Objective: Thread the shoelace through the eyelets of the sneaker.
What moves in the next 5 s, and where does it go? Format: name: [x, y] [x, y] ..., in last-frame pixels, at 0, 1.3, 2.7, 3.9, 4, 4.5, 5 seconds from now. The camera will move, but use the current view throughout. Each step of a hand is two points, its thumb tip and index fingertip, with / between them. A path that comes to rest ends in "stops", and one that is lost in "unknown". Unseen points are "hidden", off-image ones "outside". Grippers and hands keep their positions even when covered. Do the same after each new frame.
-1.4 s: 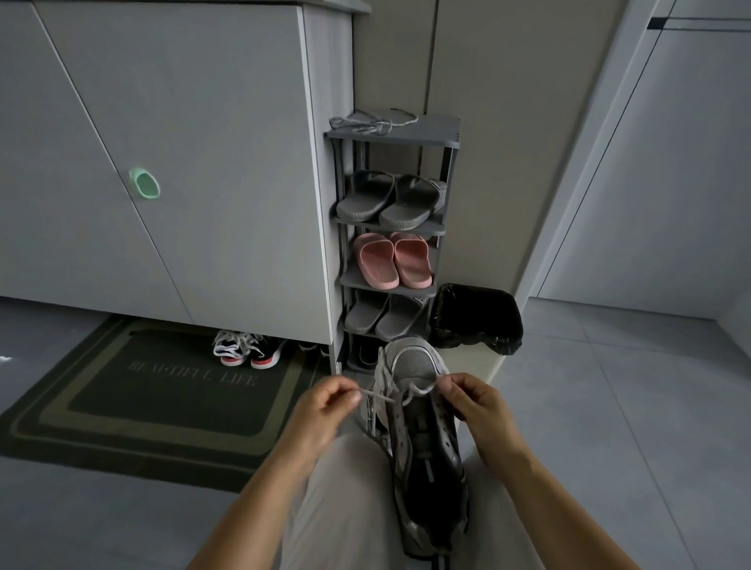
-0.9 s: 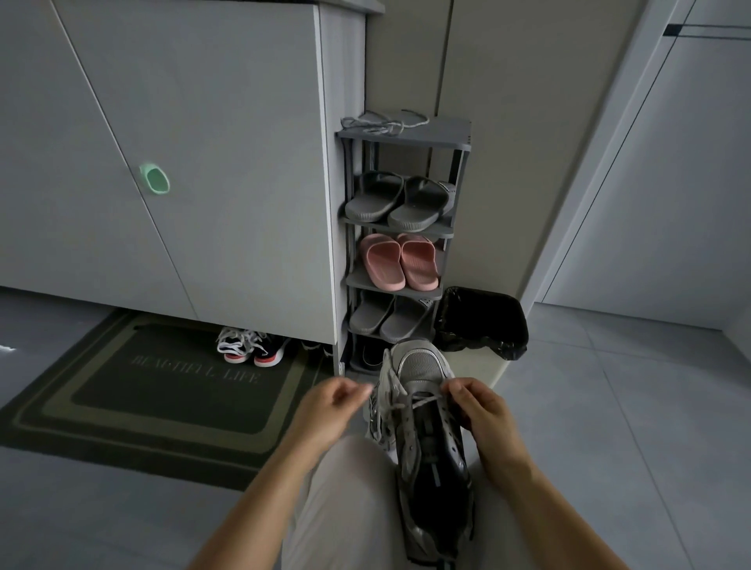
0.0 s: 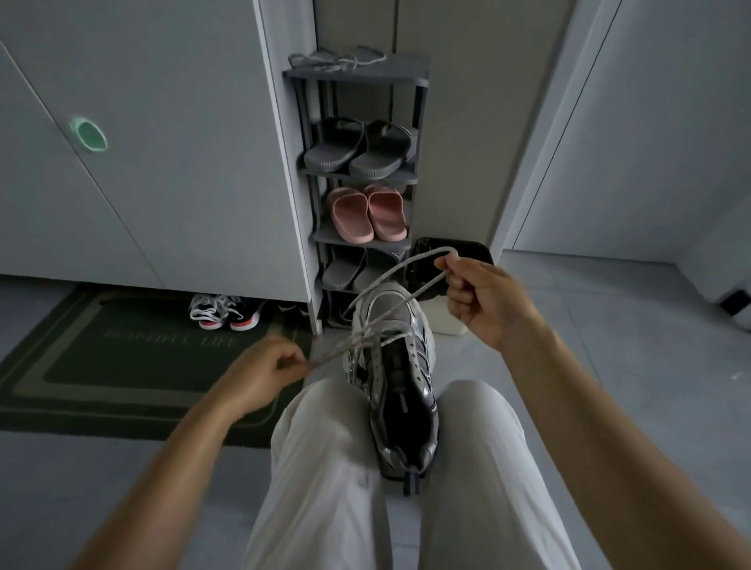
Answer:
grey and white sneaker: [395, 378] [404, 382] [410, 382] [397, 380] stops
grey shoelace: [393, 308] [403, 350] [390, 340] [398, 346] [391, 345] [430, 341] [381, 346]
left hand: [313, 369]/[315, 374] [398, 342]/[398, 339] [414, 352]/[408, 362] [336, 353]/[351, 337] [346, 352]/[360, 349] [352, 315]/[371, 353] [370, 348]/[373, 344]
right hand: [446, 257]/[437, 265] [429, 358]/[419, 346] [427, 357]/[417, 342] [485, 324]/[486, 330] [453, 325]/[455, 348] [533, 324]/[535, 322] [413, 334]/[425, 353]

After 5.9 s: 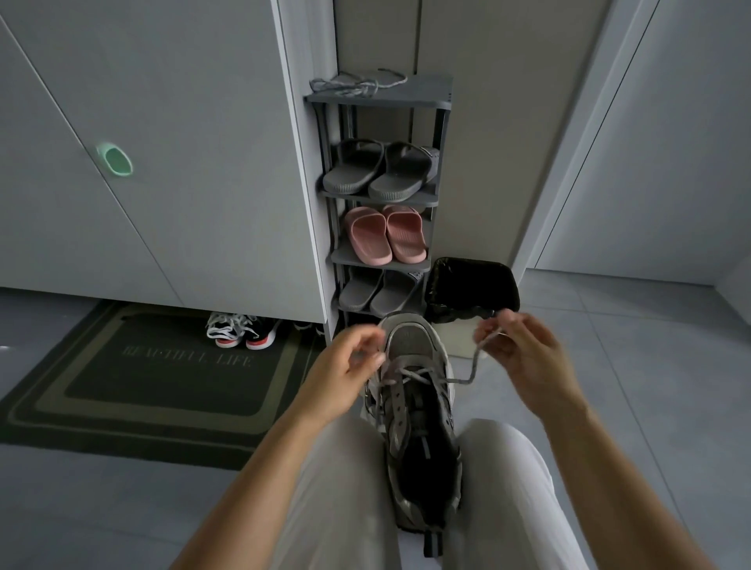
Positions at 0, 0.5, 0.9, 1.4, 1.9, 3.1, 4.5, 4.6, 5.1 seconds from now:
grey shoelace: [446, 378] [456, 314] [433, 360] [413, 364] [408, 378] [387, 386] [408, 379] [409, 378] [391, 390]
left hand: [384, 354]/[387, 330] [357, 327]/[369, 319] [347, 343]/[353, 332] [396, 357]/[402, 357] [395, 410]/[399, 386] [254, 378]/[262, 375] [389, 413]/[389, 399] [397, 396]/[396, 391] [346, 402]/[341, 404]
right hand: [500, 316]/[491, 326] [547, 305]/[554, 303] [506, 352]/[504, 340] [423, 363]/[418, 353] [413, 392]/[411, 383] [448, 368]/[453, 352] [438, 361]/[444, 381] [438, 364]/[444, 383] [430, 385]/[411, 384]

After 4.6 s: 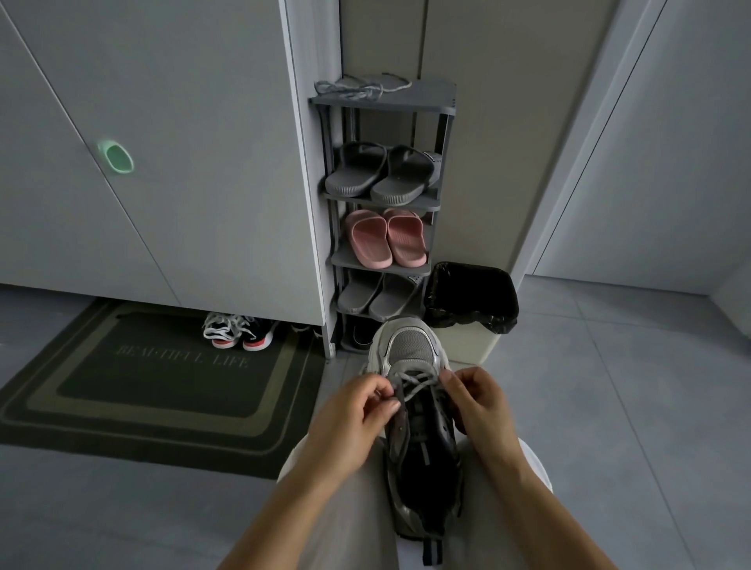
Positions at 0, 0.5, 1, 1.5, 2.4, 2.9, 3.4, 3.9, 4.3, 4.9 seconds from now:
grey and white sneaker: [419, 425] [416, 427] [415, 427] [419, 436] [419, 436] [421, 430] [435, 431] [436, 430] [440, 429] [422, 424]
grey shoelace: [411, 383] [392, 395] [404, 389] [436, 353] [382, 355] [423, 383] [420, 381] [418, 378] [411, 370] [426, 390]
left hand: [398, 401]/[397, 396] [346, 407]/[342, 409] [387, 371]/[382, 396] [451, 360]/[441, 373] [408, 301]/[416, 312] [415, 372]/[417, 375] [429, 417]/[428, 413] [429, 405]/[425, 411] [438, 415]/[440, 406] [444, 439]/[385, 354]
right hand: [439, 370]/[445, 388] [432, 390]/[413, 389] [440, 394]/[420, 387] [434, 327]/[408, 366] [368, 365]/[366, 385] [420, 405]/[444, 394] [453, 411]/[443, 401] [449, 409]/[440, 401] [447, 398]/[443, 402] [524, 380]/[520, 381]

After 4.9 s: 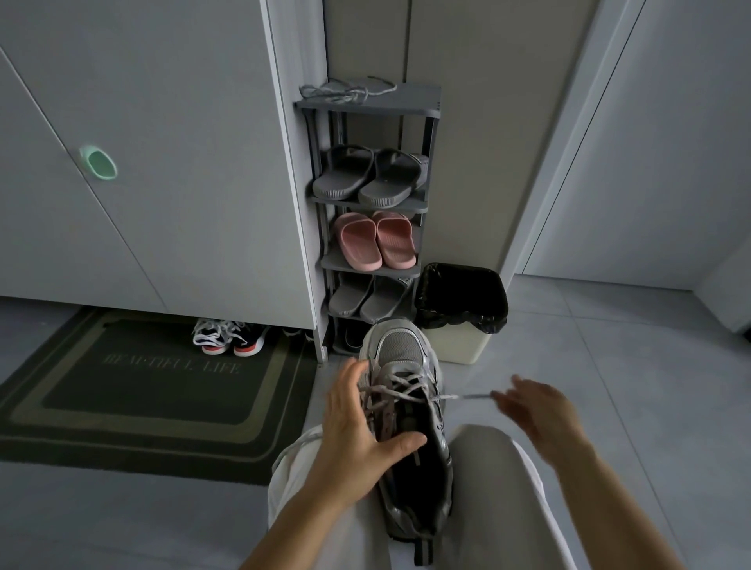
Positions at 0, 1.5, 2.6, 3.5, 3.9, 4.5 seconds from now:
grey shoelace: [417, 391] [433, 390] [416, 365] [404, 391] [400, 391] [389, 399]
left hand: [433, 440]/[373, 357] [377, 399]/[376, 412] [334, 346]/[349, 338] [416, 428]/[390, 397] [374, 423]/[386, 399] [366, 406]/[371, 408]
right hand: [513, 379]/[509, 380] [506, 370]/[498, 378] [508, 328]/[496, 349] [416, 404]/[417, 400] [394, 413]/[392, 406] [392, 415]/[388, 401]

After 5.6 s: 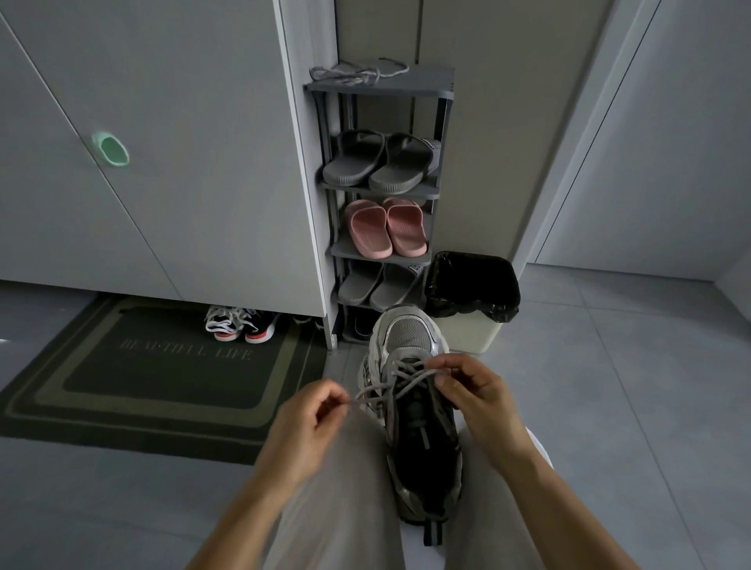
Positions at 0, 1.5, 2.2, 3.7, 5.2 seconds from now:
grey and white sneaker: [418, 415] [424, 434] [424, 434] [434, 412] [421, 416]
grey shoelace: [401, 381] [446, 345] [393, 378] [418, 373] [430, 383]
left hand: [347, 407]/[351, 409] [447, 376]/[447, 385] [434, 327]/[436, 315] [438, 416]/[436, 414] [352, 383]/[359, 370]
right hand: [435, 375]/[425, 366] [457, 308]/[421, 335] [376, 365]/[380, 379] [456, 409]/[447, 398] [592, 375]/[590, 374]

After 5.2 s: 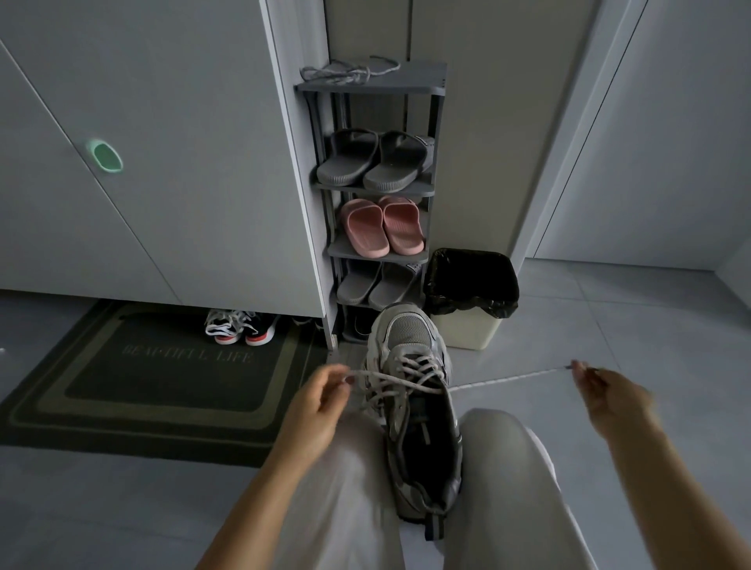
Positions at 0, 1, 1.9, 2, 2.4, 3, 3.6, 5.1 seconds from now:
grey shoelace: [428, 381] [423, 379] [433, 370] [435, 369] [426, 356] [411, 376] [403, 375] [393, 388]
left hand: [350, 383]/[356, 370] [363, 399]/[362, 401] [432, 329]/[427, 302] [399, 317]/[397, 313] [413, 357]/[415, 357] [399, 416]/[402, 393] [374, 398]/[383, 400] [317, 432]/[310, 437]
right hand: [591, 369]/[589, 368] [566, 362]/[570, 366] [447, 318]/[438, 343] [490, 303]/[473, 328] [418, 365]/[415, 336] [419, 412]/[420, 407] [396, 406]/[396, 400] [424, 391]/[425, 370]

